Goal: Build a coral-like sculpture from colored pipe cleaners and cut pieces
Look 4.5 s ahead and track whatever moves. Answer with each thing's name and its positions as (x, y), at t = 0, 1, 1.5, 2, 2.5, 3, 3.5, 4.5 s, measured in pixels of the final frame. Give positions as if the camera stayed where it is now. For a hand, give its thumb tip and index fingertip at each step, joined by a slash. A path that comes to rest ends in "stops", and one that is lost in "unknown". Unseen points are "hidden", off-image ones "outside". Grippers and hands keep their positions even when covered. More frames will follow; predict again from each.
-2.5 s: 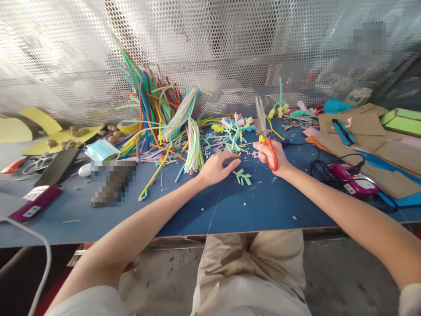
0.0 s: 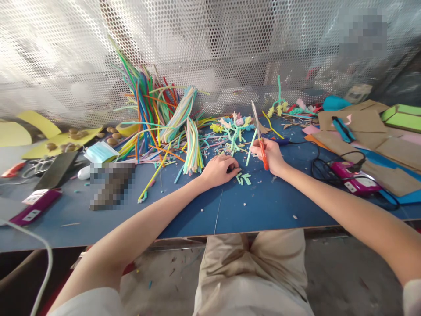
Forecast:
scissors with orange and yellow handles: (260, 139) (261, 137) (261, 138) (257, 139) (255, 142) (246, 158) (248, 160) (277, 138)
light green pipe cleaner: (251, 147) (251, 145) (250, 145) (248, 146) (238, 136) (242, 127) (247, 131) (239, 148)
left hand: (240, 170)/(237, 169) (242, 159)/(242, 163) (247, 166)/(248, 169) (248, 165)/(250, 167) (240, 156)/(240, 160) (228, 147)/(228, 154) (231, 151)/(232, 157) (236, 163)/(233, 153)
right hand: (249, 149)/(255, 148) (249, 149)/(254, 148) (247, 149)/(252, 148) (245, 152)/(250, 149) (245, 154)/(249, 153) (240, 168)/(248, 162) (239, 172)/(246, 166) (281, 141)/(290, 141)

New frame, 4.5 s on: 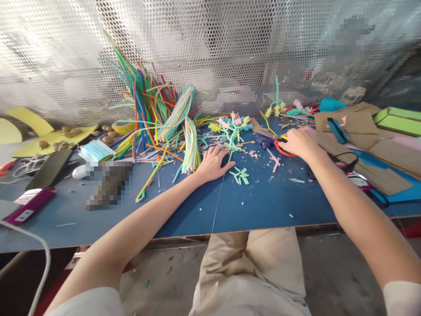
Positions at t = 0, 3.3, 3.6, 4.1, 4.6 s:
light green pipe cleaner: (238, 148) (238, 148) (238, 148) (237, 146) (228, 152)
left hand: (234, 164)/(231, 153) (233, 165)/(231, 157) (233, 165)/(232, 157) (233, 165)/(232, 156) (232, 154)/(234, 155)
right hand: (279, 142)/(288, 142) (251, 190)/(247, 184) (244, 146)/(245, 145) (246, 145)/(247, 149) (240, 160)/(240, 163)

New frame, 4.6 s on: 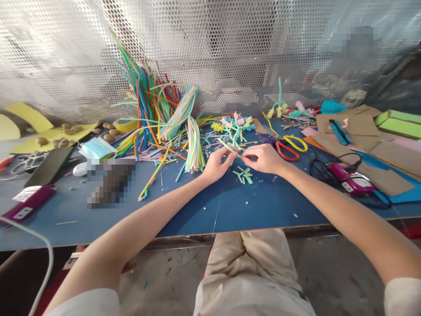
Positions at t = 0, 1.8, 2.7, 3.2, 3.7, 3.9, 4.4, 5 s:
light green pipe cleaner: (232, 150) (239, 158) (243, 166) (244, 165) (244, 165) (243, 165) (241, 153) (239, 143)
left hand: (237, 152)/(238, 154) (238, 169)/(236, 169) (238, 169)/(237, 169) (239, 169)/(237, 170) (239, 167)/(238, 167) (239, 167)/(236, 167) (241, 156)/(240, 154) (241, 157)/(238, 154)

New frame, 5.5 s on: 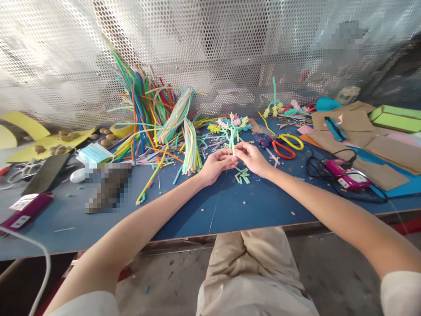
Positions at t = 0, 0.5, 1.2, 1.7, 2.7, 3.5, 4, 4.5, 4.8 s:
scissors with orange and yellow handles: (276, 139) (275, 140) (265, 125) (256, 144) (255, 150) stops
light green pipe cleaner: (233, 142) (229, 141) (221, 135) (220, 135) (227, 139) stops
left hand: (237, 158)/(234, 154) (234, 155)/(231, 153) (227, 149)/(219, 145) (227, 149)/(219, 145) (230, 154)/(227, 145) stops
right hand: (233, 152)/(234, 153) (274, 141)/(282, 132) (266, 134)/(276, 125) (251, 154)/(262, 151) (257, 160)/(263, 156) stops

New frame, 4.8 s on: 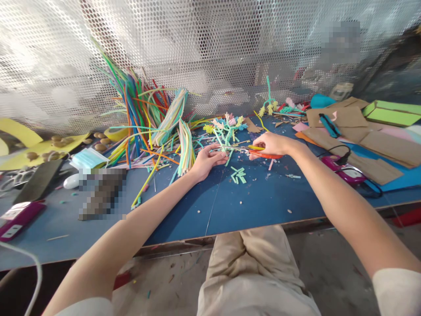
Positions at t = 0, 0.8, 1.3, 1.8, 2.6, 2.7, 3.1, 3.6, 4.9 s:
scissors with orange and yellow handles: (247, 149) (249, 150) (249, 153) (248, 155) (246, 155) (245, 155) (245, 155) (246, 155) (258, 133)
right hand: (250, 160)/(256, 157) (252, 161)/(258, 157) (257, 167)/(258, 161) (251, 168)/(255, 163) (245, 168)/(251, 163) (246, 168)/(251, 163) (246, 168)/(251, 162) (247, 166)/(253, 163) (257, 137)/(264, 136)

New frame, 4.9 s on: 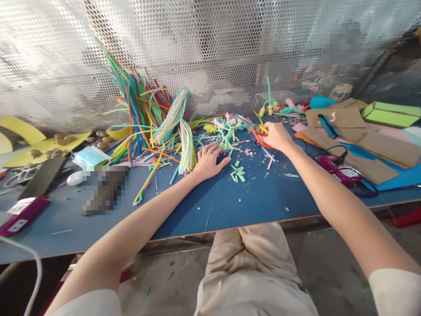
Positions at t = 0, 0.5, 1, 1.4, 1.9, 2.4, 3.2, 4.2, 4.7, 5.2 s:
scissors with orange and yellow handles: (258, 133) (264, 125) (255, 129) stops
left hand: (230, 159)/(227, 152) (227, 155)/(222, 141) (232, 162)/(235, 148) (236, 170)/(241, 162) (234, 166)/(237, 163) (231, 159)/(232, 161) (229, 154)/(228, 157) (235, 166)/(237, 169) (233, 173)/(234, 172) (232, 152)/(230, 153)
right hand: (257, 137)/(263, 135) (245, 132)/(252, 137) (235, 141)/(247, 141) (237, 141)/(249, 140) (240, 140)/(251, 139) (237, 140)/(249, 141) stops

